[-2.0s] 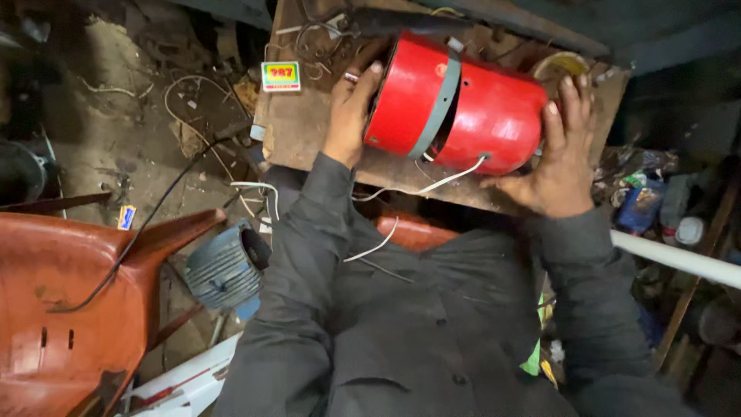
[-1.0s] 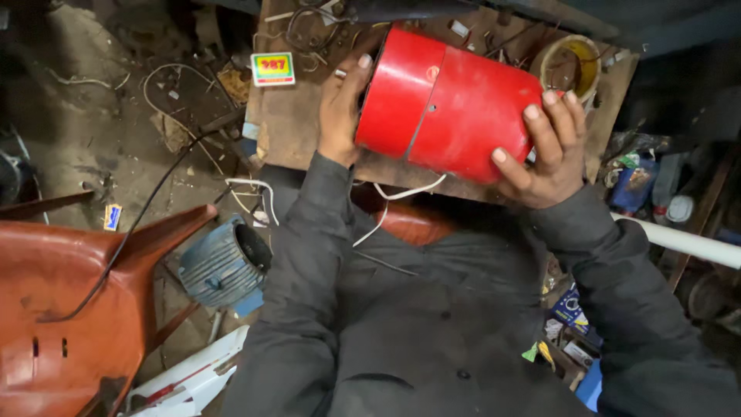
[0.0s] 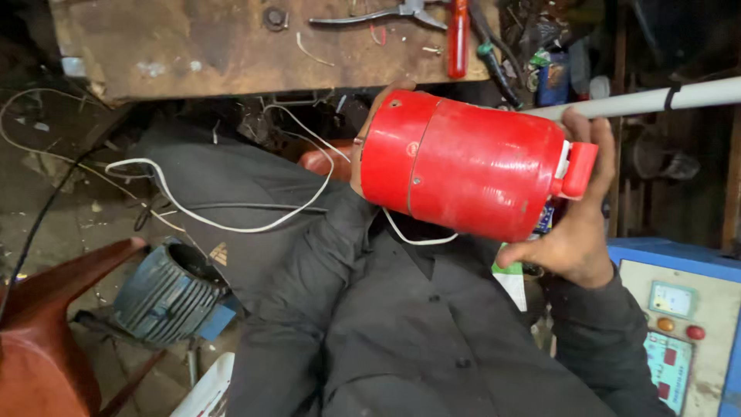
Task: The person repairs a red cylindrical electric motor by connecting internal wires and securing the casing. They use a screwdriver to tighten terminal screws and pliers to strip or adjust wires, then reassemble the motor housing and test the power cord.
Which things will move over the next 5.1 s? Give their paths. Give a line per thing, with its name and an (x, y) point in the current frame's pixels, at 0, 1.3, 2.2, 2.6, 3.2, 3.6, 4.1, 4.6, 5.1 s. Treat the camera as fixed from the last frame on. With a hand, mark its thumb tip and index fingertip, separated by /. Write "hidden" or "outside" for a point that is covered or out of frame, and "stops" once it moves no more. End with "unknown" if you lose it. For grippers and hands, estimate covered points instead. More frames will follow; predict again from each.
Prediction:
red motor body with grey band: (396, 151) (398, 159) (406, 158) (407, 159) (407, 163) stops
red motor cover with handle: (492, 170) (478, 177) (485, 180) (486, 180) (489, 187) stops
right hand: (501, 266)/(609, 131) (499, 221)/(516, 127) (504, 217)/(517, 141) (500, 223)/(516, 144) (508, 228)/(518, 152) (503, 231)/(520, 151) stops

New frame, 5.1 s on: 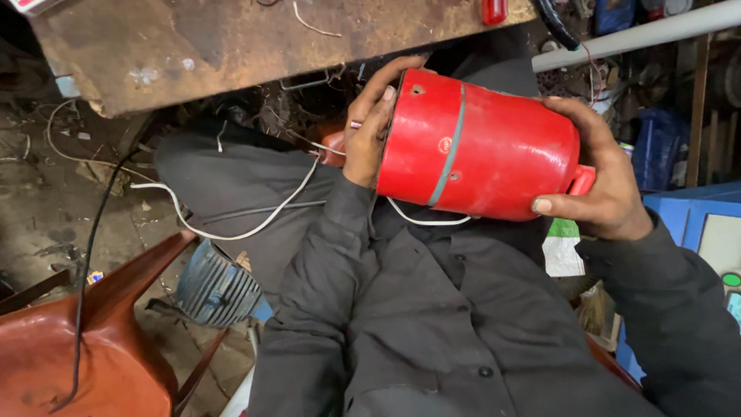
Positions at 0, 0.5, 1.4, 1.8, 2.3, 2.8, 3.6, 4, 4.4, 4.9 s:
red motor body with grey band: (417, 137) (419, 133) (430, 143) (418, 170) (418, 152) (425, 162) (431, 157) (429, 155) (421, 152) (408, 150)
red motor cover with handle: (515, 154) (516, 150) (526, 163) (522, 190) (520, 178) (532, 175) (541, 163) (537, 163) (526, 163) (530, 159)
left hand: (390, 91)/(414, 61) (391, 87)/(412, 61) (397, 100)/(420, 69) (373, 138)/(395, 88) (366, 109)/(426, 72) (384, 130)/(414, 94) (391, 120)/(420, 84) (391, 121)/(421, 85) (386, 115)/(414, 85) (372, 110)/(401, 76)
right hand: (535, 207)/(550, 103) (537, 205)/(554, 101) (529, 235)/(569, 120) (618, 234)/(562, 127) (560, 258)/(582, 123) (567, 257)/(603, 108) (560, 230)/(607, 114) (551, 230)/(602, 117) (545, 227)/(593, 117) (552, 231)/(610, 110)

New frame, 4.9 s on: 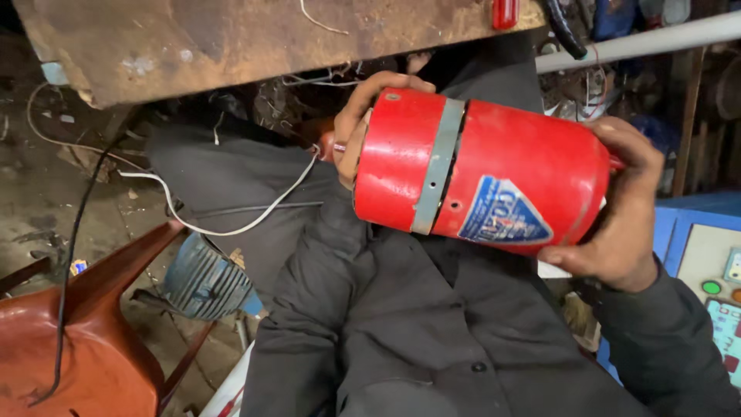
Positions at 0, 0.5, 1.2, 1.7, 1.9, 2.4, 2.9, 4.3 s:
red motor body with grey band: (405, 160) (398, 156) (409, 143) (423, 143) (425, 145) (430, 150) stops
red motor cover with handle: (527, 177) (522, 178) (518, 185) (545, 177) (539, 189) stops
left hand: (371, 118)/(402, 84) (369, 108)/(399, 75) (386, 108)/(419, 81) (384, 100)/(415, 69) (385, 101)/(417, 69) (396, 107)/(429, 77) (399, 110)/(432, 80) (401, 114)/(437, 80)
right hand: (545, 252)/(608, 134) (617, 235)/(603, 119) (530, 252)/(580, 199) (562, 269)/(620, 127) (563, 275)/(615, 133) (547, 272)/(616, 145) (532, 272)/(601, 149) (541, 277)/(609, 144)

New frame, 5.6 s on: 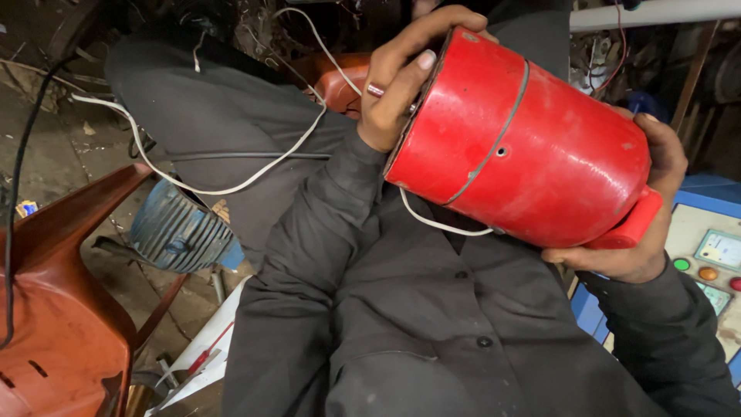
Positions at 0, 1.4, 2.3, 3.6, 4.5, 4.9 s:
red motor body with grey band: (460, 116) (431, 64) (422, 114) (435, 98) (426, 85) (426, 80)
red motor cover with handle: (567, 162) (576, 46) (576, 78) (573, 118) (569, 101) (561, 94)
left hand: (425, 64)/(470, 28) (438, 66)/(462, 49) (383, 160)/(352, 37) (381, 48)/outside (381, 35)/outside (378, 25)/outside
right hand: (550, 262)/(647, 127) (599, 176)/outside (713, 90)/(641, 38) (728, 75)/(678, 27) (557, 197)/(683, 51) (572, 188)/(673, 43)

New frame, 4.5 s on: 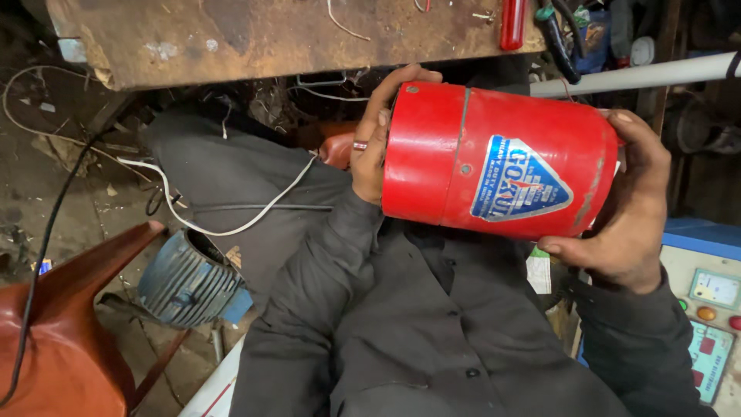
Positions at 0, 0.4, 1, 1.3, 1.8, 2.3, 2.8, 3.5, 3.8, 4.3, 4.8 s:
red motor body with grey band: (421, 153) (422, 148) (438, 153) (426, 153) (327, 123) (329, 117) (367, 124) (384, 129) (412, 136) (430, 124) (458, 133)
red motor cover with handle: (537, 164) (532, 158) (536, 164) (527, 170) (442, 105) (452, 99) (497, 105) (501, 146) (521, 160) (561, 154) (609, 157)
white power cord: (264, 212) (264, 212) (264, 212) (264, 212) (260, 228) (541, 245) (620, 223) (497, 329) stops
left hand: (385, 117)/(412, 77) (382, 109)/(408, 73) (397, 115)/(424, 79) (388, 118)/(413, 82) (412, 148)/(404, 104) (374, 136)/(387, 100) (377, 130)/(405, 108) (417, 157)/(424, 132) (406, 129)/(413, 111) (420, 124)/(422, 95) (406, 95)/(430, 63)
right hand: (538, 242)/(618, 128) (549, 234)/(613, 120) (586, 203)/(587, 120) (606, 203)/(590, 125) (428, 204)/(425, 177) (578, 256)/(624, 228) (679, 235)/(698, 219) (572, 229)/(591, 199) (572, 251)/(638, 161) (656, 211)/(667, 157) (689, 184)/(670, 160)

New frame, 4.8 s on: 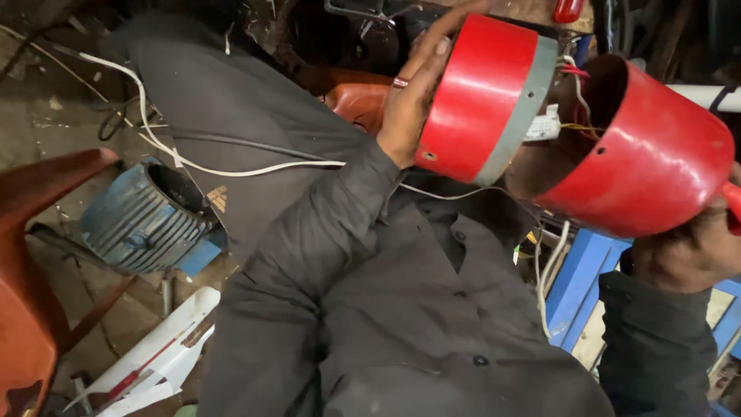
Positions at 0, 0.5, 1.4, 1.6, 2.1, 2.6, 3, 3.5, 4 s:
red motor body with grey band: (486, 101) (500, 101) (508, 110) (504, 112) (506, 113) (505, 117) (486, 104) (471, 104) (478, 103)
red motor cover with handle: (634, 151) (645, 149) (608, 152) (609, 151) (611, 148) (607, 153) (609, 134) (609, 126) (616, 112)
left hand: (439, 46)/(470, 16) (450, 50)/(478, 17) (464, 56)/(496, 23) (467, 60)/(501, 27) (471, 61)/(502, 30) (469, 65)/(501, 34) (439, 46)/(479, 29) (471, 90)/(500, 82) (459, 86)/(491, 90)
right hand: (716, 187)/(695, 162) (717, 174)/(690, 193) (703, 180)/(658, 157) (692, 171)/(667, 143) (688, 176)/(656, 144) (679, 180)/(657, 149) (653, 195)/(690, 129) (641, 252)/(706, 120) (629, 202)/(723, 138)

